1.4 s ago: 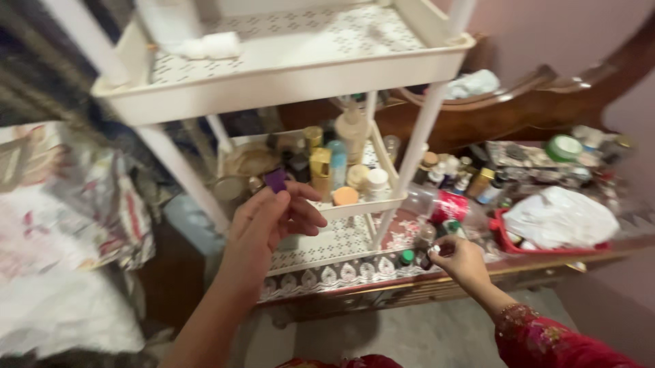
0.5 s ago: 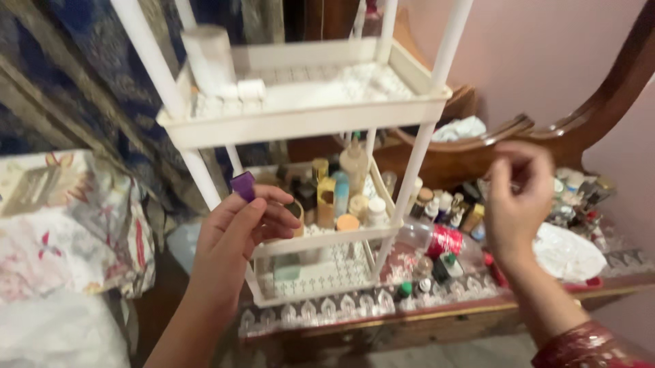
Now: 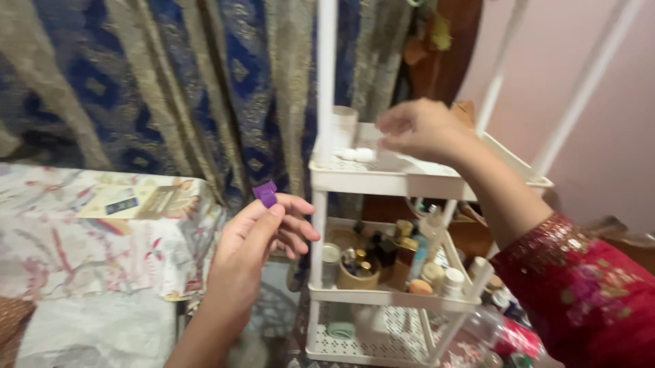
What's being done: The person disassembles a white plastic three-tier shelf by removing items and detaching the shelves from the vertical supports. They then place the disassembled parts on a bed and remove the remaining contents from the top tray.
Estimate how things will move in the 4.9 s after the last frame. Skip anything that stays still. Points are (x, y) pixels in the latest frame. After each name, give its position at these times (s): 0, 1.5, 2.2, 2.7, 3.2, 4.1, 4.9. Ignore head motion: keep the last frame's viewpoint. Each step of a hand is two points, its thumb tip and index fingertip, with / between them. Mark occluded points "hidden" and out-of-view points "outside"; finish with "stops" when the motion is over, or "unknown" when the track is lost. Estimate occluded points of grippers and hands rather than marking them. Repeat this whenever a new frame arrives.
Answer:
small white dropper bottle: (358, 155) outside outside outside stops
white plastic jar: (343, 128) (343, 128) (343, 128) (343, 128) (343, 128) (295, 94) (452, 228)
left hand: (277, 210)/(305, 210) (391, 293)/(404, 288) (380, 301)/(391, 296) (372, 283)/(389, 283) (242, 228)/(276, 254) (88, 219)/(143, 251) (141, 256)/(181, 278)
right hand: (379, 144)/(380, 128) outside outside/(500, 362) (508, 344)/(517, 334) (560, 52)/(528, 63) (303, 94)/(321, 48) (510, 216)/(508, 168)

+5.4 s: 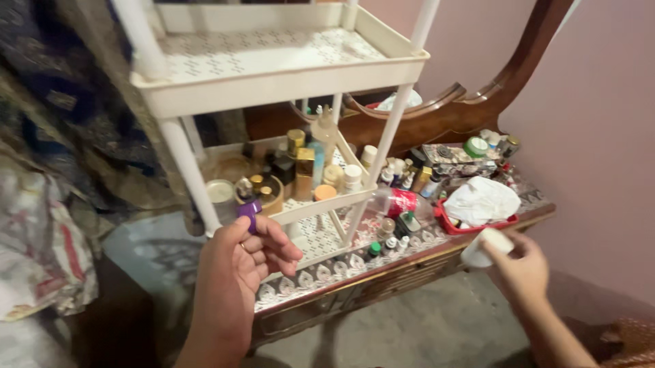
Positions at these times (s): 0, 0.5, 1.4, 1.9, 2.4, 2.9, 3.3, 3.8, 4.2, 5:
white plastic jar: (486, 249) (435, 245) (431, 235) stops
thin grey stick with orange tip: (202, 92) (202, 92) (202, 92) hidden hidden hidden hidden outside (487, 191) (431, 222)
left hand: (240, 220)/(276, 239) (236, 225)/(284, 245) (215, 245)/(265, 254) (9, 290)/(99, 321) outside outside outside (20, 291)/(99, 245) (292, 226)/(324, 206) (313, 197)/(325, 189)
right hand: (486, 242)/(498, 233) (432, 245)/(446, 237) (430, 238)/(453, 234) (493, 85)/(525, 63) (126, 22)/(129, 1) (87, 32)/(87, 8) (117, 38)/(112, 7) outside (501, 204)/(500, 207) (439, 223)/(446, 213)

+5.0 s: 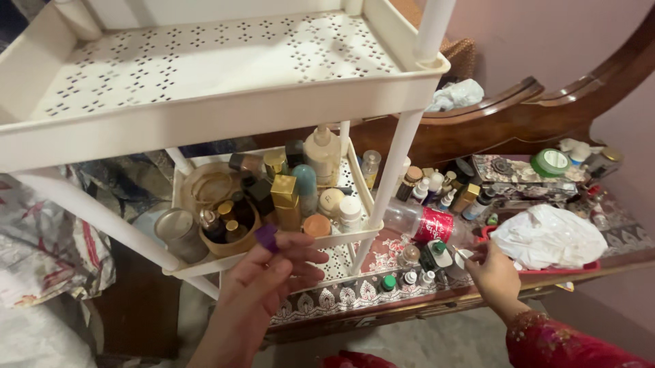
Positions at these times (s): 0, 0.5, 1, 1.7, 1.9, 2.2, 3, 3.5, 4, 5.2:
left hand: (280, 261)/(305, 242) (281, 276)/(300, 277) outside outside outside outside outside outside outside outside
right hand: (467, 261)/(478, 250) (457, 213)/(462, 208) (561, 86)/(601, 57) outside outside outside outside outside outside outside

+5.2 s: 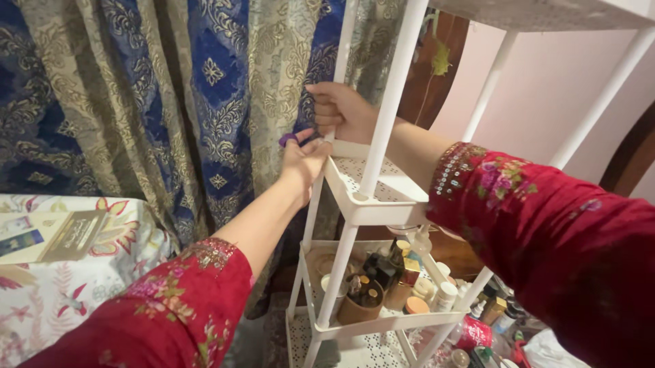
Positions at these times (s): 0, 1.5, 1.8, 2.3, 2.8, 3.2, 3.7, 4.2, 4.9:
white top shelf tray with handles and legs: (542, 14) (542, 14) (542, 14) (542, 14) (542, 14) (564, 66) (560, 66) (555, 69) (552, 71)
left hand: (330, 144)/(312, 130) (476, 163)/(448, 136) (441, 151)/(439, 147) (432, 149)/(438, 149) (433, 149)/(440, 149) (434, 148)/(441, 148) (428, 150)/(434, 147) (429, 147)/(438, 145) (429, 149)/(440, 144)
right hand: (311, 88)/(339, 98) (497, 102)/(499, 93) (484, 97)/(497, 103) (506, 84)/(514, 109) (481, 107)/(491, 112) (477, 104)/(500, 116) stops

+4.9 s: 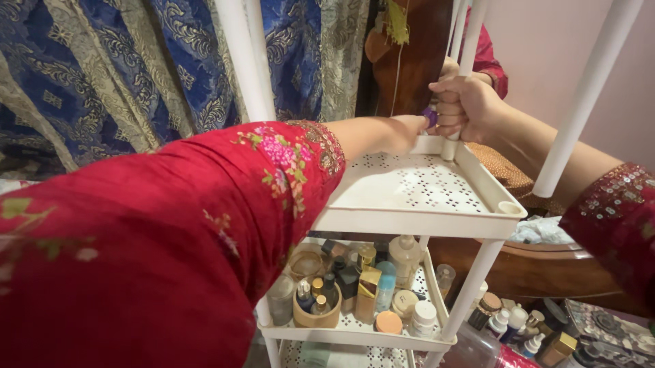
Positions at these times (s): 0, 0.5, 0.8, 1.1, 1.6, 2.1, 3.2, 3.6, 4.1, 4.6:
white top shelf tray with handles and legs: (473, 31) (473, 36) (478, 30) (488, 24) (475, 22) (469, 23) (473, 29) (463, 23) (458, 12) (457, 2)
left hand: (406, 139)/(426, 133) (408, 138)/(429, 135) (414, 150)/(425, 146) (451, 175)/(469, 174) (266, 103)/(270, 94) (273, 89)/(282, 96) (283, 89)/(289, 90) (280, 90)/(288, 95) (281, 91)/(286, 94) (277, 87)/(277, 96)
right hand: (435, 84)/(468, 93) (437, 84)/(467, 90) (445, 85)/(471, 93) (449, 83)/(462, 83) (441, 83)/(466, 88) (431, 82)/(462, 88) (442, 79)/(460, 84) (437, 89)/(472, 94) (442, 88)/(468, 94) (447, 55)/(457, 65)

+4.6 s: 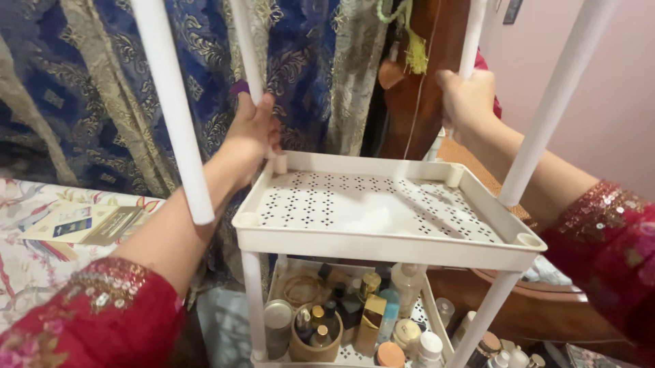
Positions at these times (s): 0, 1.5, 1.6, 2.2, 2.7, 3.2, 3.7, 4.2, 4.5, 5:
white top shelf tray with handles and legs: (474, 26) outside outside hidden outside outside hidden hidden hidden hidden
left hand: (269, 96)/(269, 106) (269, 147)/(284, 134) (283, 153)/(295, 142) outside outside outside outside unknown
right hand: (439, 73)/(449, 83) outside/(648, 228) outside unknown

